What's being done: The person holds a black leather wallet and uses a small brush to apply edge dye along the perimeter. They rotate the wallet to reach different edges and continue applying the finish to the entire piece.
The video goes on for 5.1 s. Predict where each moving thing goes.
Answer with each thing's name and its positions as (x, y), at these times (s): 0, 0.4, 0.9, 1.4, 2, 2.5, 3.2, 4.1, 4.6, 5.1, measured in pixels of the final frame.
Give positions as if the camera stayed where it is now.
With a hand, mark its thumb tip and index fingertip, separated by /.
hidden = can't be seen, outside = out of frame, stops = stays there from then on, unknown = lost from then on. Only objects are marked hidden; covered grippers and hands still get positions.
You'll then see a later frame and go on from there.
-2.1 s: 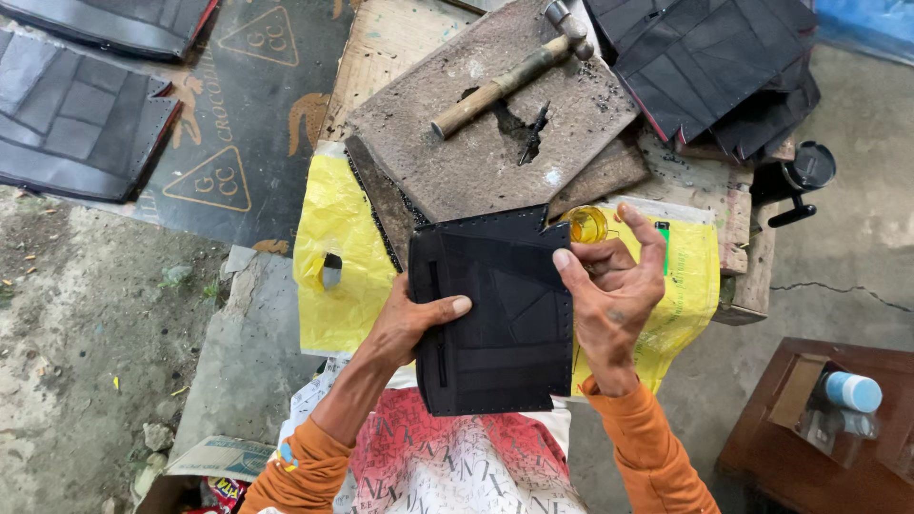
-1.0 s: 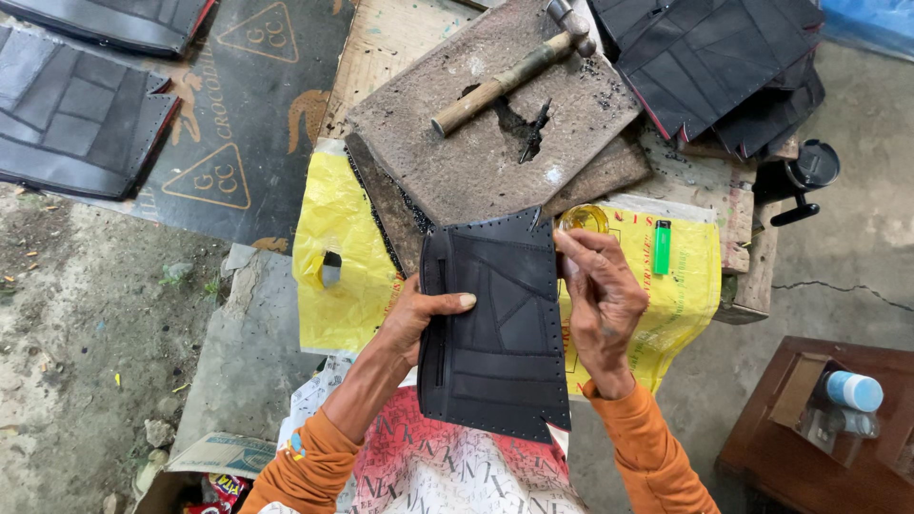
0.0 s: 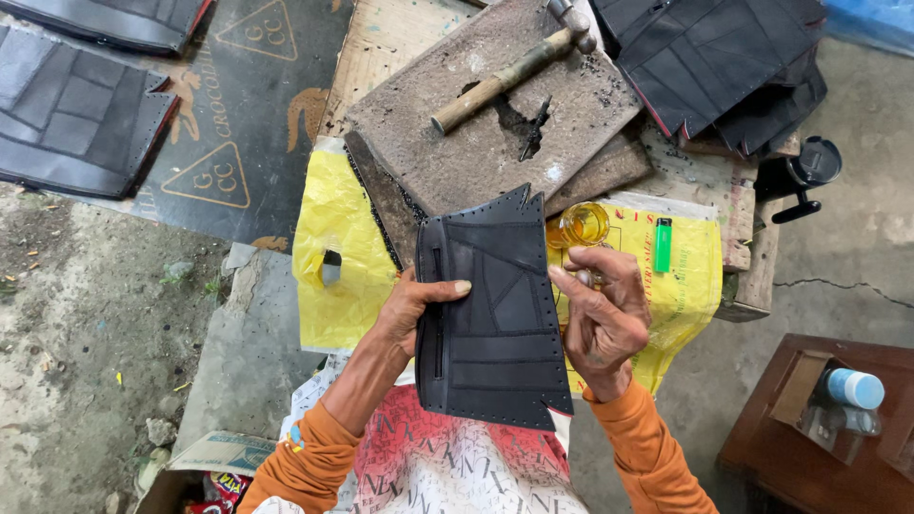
black leather zippered wallet: (487, 314) (488, 317) (486, 308) (481, 303) (476, 292) (475, 292) (480, 263) (469, 253) (486, 254) (490, 259)
left hand: (464, 283)/(459, 259) (467, 293)/(464, 263) (461, 280)/(459, 258) (454, 277)/(447, 253) (450, 270)/(438, 248) (451, 270)/(448, 248) (437, 274)/(451, 248) (450, 297)/(452, 261) (465, 296)/(468, 265) (467, 302)/(472, 265)
right hand: (579, 272)/(554, 269) (581, 255)/(561, 230) (573, 271)/(550, 251) (584, 275)/(573, 259) (566, 305)/(550, 261) (567, 301)/(547, 269) (549, 282)/(606, 221) (618, 242)/(583, 234) (575, 257)/(574, 226) (575, 249)/(572, 212)

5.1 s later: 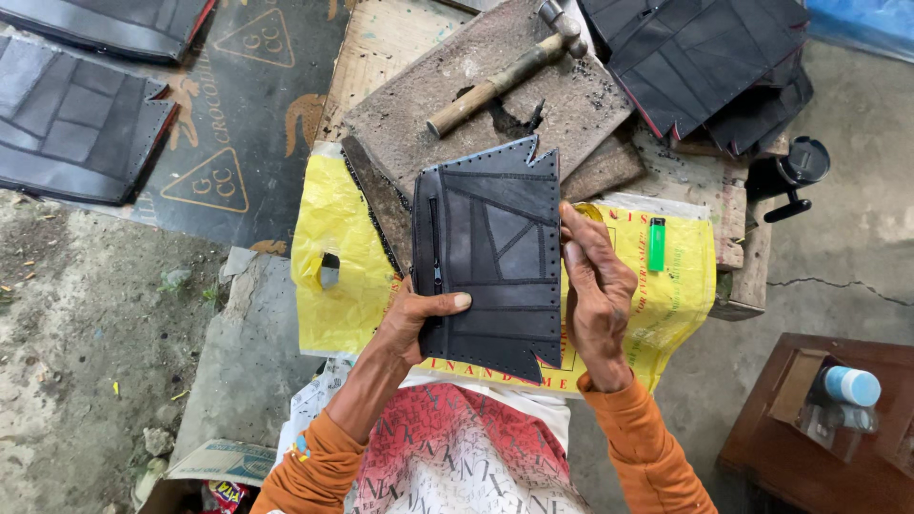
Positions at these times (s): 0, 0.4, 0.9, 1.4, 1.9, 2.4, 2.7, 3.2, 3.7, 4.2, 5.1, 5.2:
black leather zippered wallet: (487, 260) (481, 252) (472, 237) (470, 236) (462, 245) (466, 243) (469, 229) (462, 223) (456, 217) (458, 216) (434, 204) (433, 200)
left hand: (464, 303)/(469, 266) (458, 295)/(462, 264) (455, 283)/(459, 258) (456, 279)/(460, 253) (444, 289)/(449, 263) (450, 287)/(456, 261) (454, 273)/(459, 246) (451, 264)/(456, 237) (446, 258)/(448, 233) (448, 259)/(451, 231) (432, 257)/(428, 229) (434, 260)/(426, 233)
right hand: (570, 247)/(566, 211) (570, 262)/(558, 235) (565, 284)/(552, 258) (571, 290)/(552, 269) (627, 248)/(594, 248) (628, 238)/(599, 248) (558, 281)/(562, 237) (548, 289)/(545, 260) (559, 294)/(545, 275) (563, 302)/(545, 284) (598, 296)/(577, 278) (580, 295)/(610, 228)

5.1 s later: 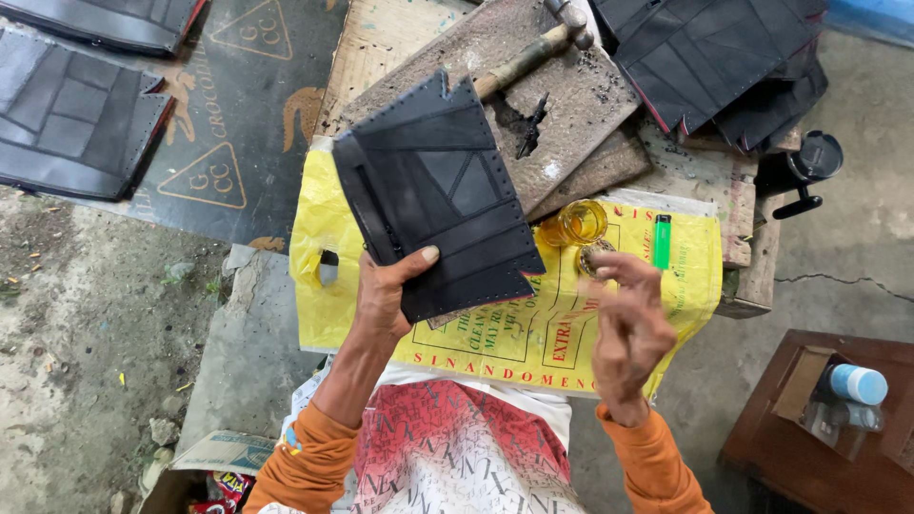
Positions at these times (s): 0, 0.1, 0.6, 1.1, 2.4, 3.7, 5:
black leather zippered wallet: (436, 200) (435, 196) (446, 201) (451, 268) (477, 305) (480, 302) (478, 294)
left hand: (434, 254)/(430, 226) (435, 257)/(427, 229) (436, 255)/(426, 222) (433, 293)/(433, 264) (443, 312)/(428, 270) (444, 312)/(430, 270) (448, 306)/(446, 268)
right hand: (602, 295)/(581, 277) (584, 293)/(616, 225) (537, 286)/(593, 225) (625, 255)/(591, 232) (598, 246)/(575, 220) (597, 246)/(573, 231) (603, 256)/(564, 260)

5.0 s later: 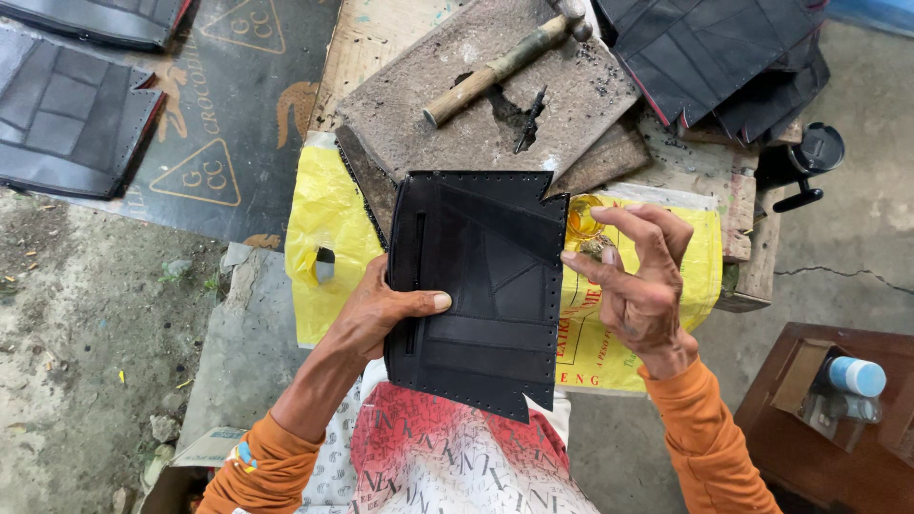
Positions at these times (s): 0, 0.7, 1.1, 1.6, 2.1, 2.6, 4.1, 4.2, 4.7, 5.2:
black leather zippered wallet: (476, 288) (476, 278) (465, 271) (437, 263) (454, 263) (464, 268) (461, 254) (461, 254) (458, 243) (464, 242)
left hand: (445, 300)/(443, 262) (444, 289)/(431, 250) (435, 286)/(434, 250) (386, 299)/(408, 256) (424, 304)/(429, 268) (431, 310)/(438, 274) (426, 296)/(420, 256) (427, 296)/(423, 256) (419, 292)/(425, 245) (435, 300)/(437, 252)
right hand: (604, 248)/(564, 252) (610, 256)/(577, 255) (625, 241)/(587, 252) (610, 239)/(580, 217) (608, 240)/(581, 239) (579, 252)/(552, 237) (579, 275)/(546, 276) (580, 274)/(546, 270) (601, 260)/(576, 256) (587, 267)/(564, 249)

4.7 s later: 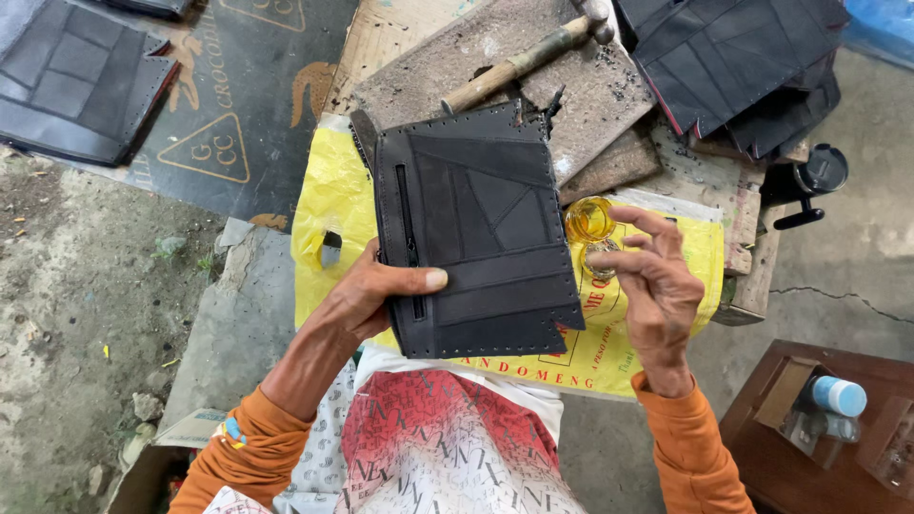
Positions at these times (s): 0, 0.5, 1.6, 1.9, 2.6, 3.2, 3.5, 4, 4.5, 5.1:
black leather zippered wallet: (474, 236) (481, 235) (471, 229) (468, 226) (467, 223) (459, 215) (459, 215) (453, 205) stops
left hand: (434, 281)/(439, 235) (448, 291)/(452, 243) (440, 279)/(421, 231) (437, 277)/(414, 226) (438, 275)/(418, 225) (433, 268)/(430, 217) (431, 267)/(425, 219) (424, 257)/(428, 220) (435, 264)/(434, 220) (431, 256)/(431, 222)
right hand: (616, 262)/(593, 256) (601, 269)/(582, 248) (597, 285)/(576, 279) (596, 281)/(572, 277) (601, 267)/(565, 271) (604, 272)/(568, 276) (609, 276)/(565, 275) (615, 278)/(582, 287) (593, 285)/(571, 255) (605, 286)/(581, 265)

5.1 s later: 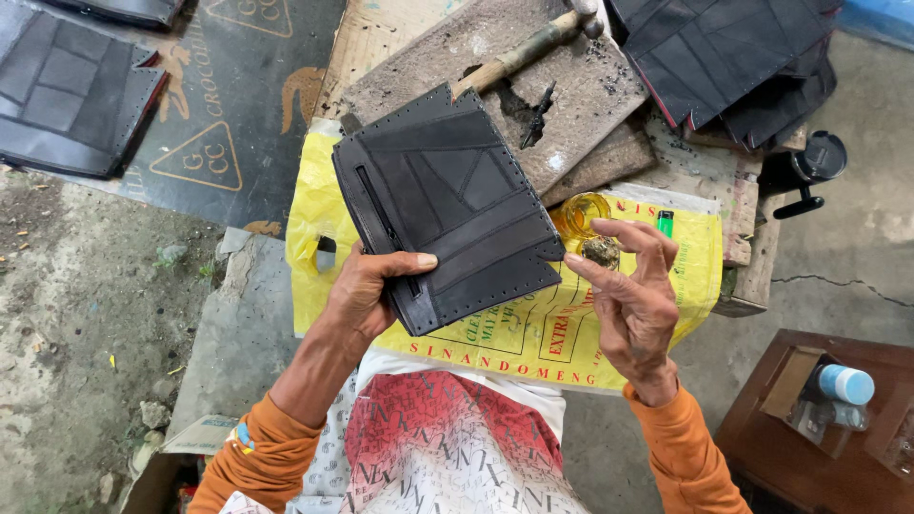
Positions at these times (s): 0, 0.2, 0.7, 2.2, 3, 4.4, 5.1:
black leather zippered wallet: (446, 208) (445, 212) (423, 215) (446, 322) (460, 322) (448, 326) (449, 327)
left hand: (424, 259)/(424, 225) (430, 261)/(437, 233) (459, 271)/(417, 232) (460, 266)/(476, 243) (473, 259)/(486, 234) (492, 257)/(506, 222) (491, 258)/(505, 225)
right hand: (599, 283)/(573, 263) (631, 262)/(605, 251) (515, 267)/(572, 208) (656, 224)/(619, 193) (628, 227)/(592, 219) (568, 236)/(537, 215) (571, 232)/(531, 209)

